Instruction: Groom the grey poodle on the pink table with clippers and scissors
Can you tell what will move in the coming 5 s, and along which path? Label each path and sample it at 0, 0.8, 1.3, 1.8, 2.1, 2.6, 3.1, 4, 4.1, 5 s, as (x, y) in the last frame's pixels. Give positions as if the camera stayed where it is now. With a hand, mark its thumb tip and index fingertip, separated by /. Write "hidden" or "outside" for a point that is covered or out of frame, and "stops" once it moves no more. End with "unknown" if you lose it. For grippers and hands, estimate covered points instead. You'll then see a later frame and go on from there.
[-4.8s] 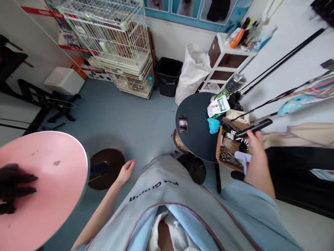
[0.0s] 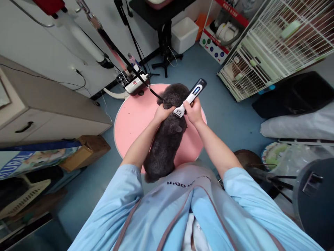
black and white hair clippers: (190, 98) (197, 109) (182, 136) (171, 131) (172, 128) (179, 111) (158, 146) (171, 137) (171, 153) (189, 132)
grey poodle: (167, 134) (169, 138) (168, 140) (169, 141) (168, 141) (166, 143) (163, 147) (161, 146) (163, 145) (169, 145)
left hand: (175, 107)/(171, 106) (180, 118)/(177, 108) (177, 115)/(172, 111) (169, 116)/(168, 115) (156, 134)/(163, 138) (155, 147)/(158, 147) (153, 150)/(156, 152) (149, 146)/(151, 150) (153, 137)/(154, 137) (173, 129)/(166, 127)
right hand: (181, 104)/(185, 102) (188, 115)/(191, 111) (179, 136)/(181, 129) (167, 134)/(171, 125) (167, 130)/(172, 125) (170, 117)/(176, 112) (154, 147)/(159, 139) (166, 142)/(172, 136) (171, 152)/(172, 144) (182, 138)/(184, 135)

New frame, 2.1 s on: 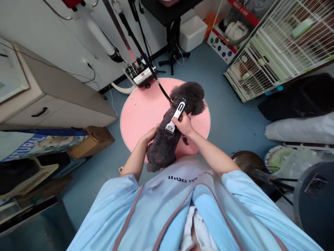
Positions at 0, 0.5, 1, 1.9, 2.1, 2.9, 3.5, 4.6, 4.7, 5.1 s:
black and white hair clippers: (176, 116) (184, 99) (162, 130) (175, 123) (174, 138) (192, 120) (188, 135) (191, 133) (188, 132) (186, 139)
grey poodle: (171, 128) (169, 130) (166, 133) (165, 131) (167, 130) (173, 132) (176, 133) (174, 134) (173, 133) (171, 135)
left hand: (161, 122)/(166, 128) (159, 133)/(162, 136) (157, 136)/(159, 139) (153, 132)/(154, 137) (158, 122)/(158, 124) (177, 117)/(171, 116) (177, 123)/(172, 119) (172, 132)/(167, 118) stops
right hand: (171, 117)/(176, 114) (175, 103)/(181, 100) (158, 130)/(163, 124) (170, 127)/(176, 123) (174, 136)/(175, 130) (185, 125)/(187, 123) (185, 136)/(185, 132) (185, 136)/(188, 135) (181, 135)/(186, 132) (179, 142)/(184, 138)

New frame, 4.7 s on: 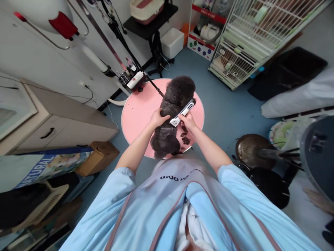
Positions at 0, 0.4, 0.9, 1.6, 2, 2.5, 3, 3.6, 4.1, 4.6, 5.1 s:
black and white hair clippers: (183, 112) (182, 116) (171, 125) (165, 111) (167, 106) (161, 117) (160, 139) (173, 129) (168, 139) (169, 92) (156, 93)
grey poodle: (170, 117) (169, 118) (164, 119) (162, 120) (160, 117) (156, 119) (159, 120) (161, 117) (164, 116) (160, 119) (160, 119)
left hand: (169, 117)/(163, 109) (168, 116)/(163, 108) (167, 120)/(164, 113) (163, 118)/(163, 119) (162, 115)/(162, 119) (156, 123)/(160, 126) (161, 130)/(160, 126) (162, 129)/(159, 126) (161, 126)/(159, 127) (158, 134)/(158, 128) (158, 137)/(157, 129)
right hand: (177, 115)/(181, 114) (176, 119)/(181, 117) (165, 129)/(170, 123) (159, 113)/(164, 108) (160, 111)/(165, 105) (153, 124)/(159, 117) (155, 145)/(157, 139) (163, 138)/(166, 132) (163, 148)/(163, 140) (164, 93)/(170, 91) (151, 95)/(155, 94)

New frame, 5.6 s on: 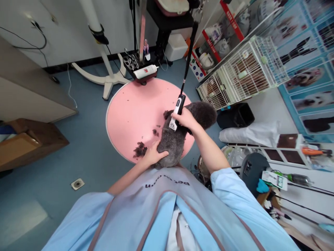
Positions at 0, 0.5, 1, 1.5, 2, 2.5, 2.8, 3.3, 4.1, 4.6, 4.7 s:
black and white hair clippers: (177, 112) (166, 125) (165, 132) (161, 139) (160, 155) (174, 158) (178, 162) (169, 177) (201, 153) (200, 129) (202, 129)
grey poodle: (177, 134) (178, 133) (177, 133) (176, 131) (175, 132) (175, 133) (175, 134) (175, 138) (185, 140) (184, 131) (186, 132)
left hand: (167, 152)/(163, 141) (166, 154)/(162, 142) (166, 156)/(161, 142) (161, 161)/(153, 149) (163, 170)/(163, 166) (159, 167)/(159, 163) (159, 169)/(160, 167) (157, 169)/(158, 167) (160, 155)/(158, 152) (189, 128)/(182, 123) (191, 130)/(184, 122)
right hand: (172, 115)/(175, 113) (162, 128)/(164, 124) (161, 138)/(163, 132) (157, 145)/(161, 137) (156, 161)/(161, 152) (162, 168)/(164, 160) (165, 173)/(166, 162) (167, 181)/(166, 169) (195, 159)/(193, 152) (197, 132)/(195, 130) (200, 129)/(197, 128)

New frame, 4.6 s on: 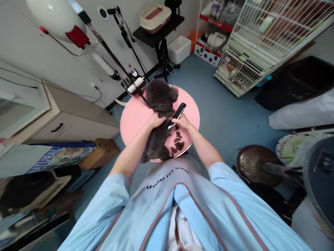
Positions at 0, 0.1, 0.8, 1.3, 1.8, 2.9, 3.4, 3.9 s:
black and white hair clippers: (177, 116) (180, 115) (177, 126) (175, 132) (175, 132) (168, 136) (166, 144) (159, 159)
left hand: (165, 118)/(162, 115) (168, 118)/(163, 113) (167, 114)/(161, 113) (167, 116)/(159, 113) (164, 122)/(156, 116) (162, 121)/(154, 123) (131, 143)/(135, 144) (141, 144)/(150, 141)
right hand: (173, 119)/(173, 117) (176, 116)/(175, 116) (174, 126)/(174, 126) (172, 128)/(173, 130) (170, 132)/(170, 132) (161, 141)/(161, 137) (160, 151)/(160, 145) (154, 162)/(155, 154)

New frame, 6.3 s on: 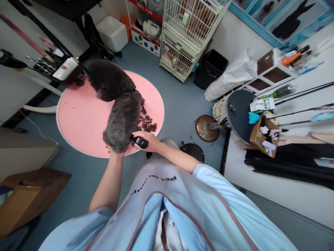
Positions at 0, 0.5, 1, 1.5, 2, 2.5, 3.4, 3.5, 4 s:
black and white hair clippers: (139, 142) (142, 123) (146, 117) (150, 120) (151, 120) (153, 125) (146, 114) (143, 117) (143, 114)
grey poodle: (122, 106) (127, 111) (131, 116) (144, 115) (135, 109) (139, 112) (136, 115) stops
right hand: (137, 146)/(133, 138) (139, 131)/(135, 124) (146, 127)/(142, 123) (149, 127)/(146, 122) (150, 127)/(147, 122) (152, 130)/(148, 126) (145, 123)/(142, 116) (142, 125)/(139, 119) (144, 122)/(139, 116)

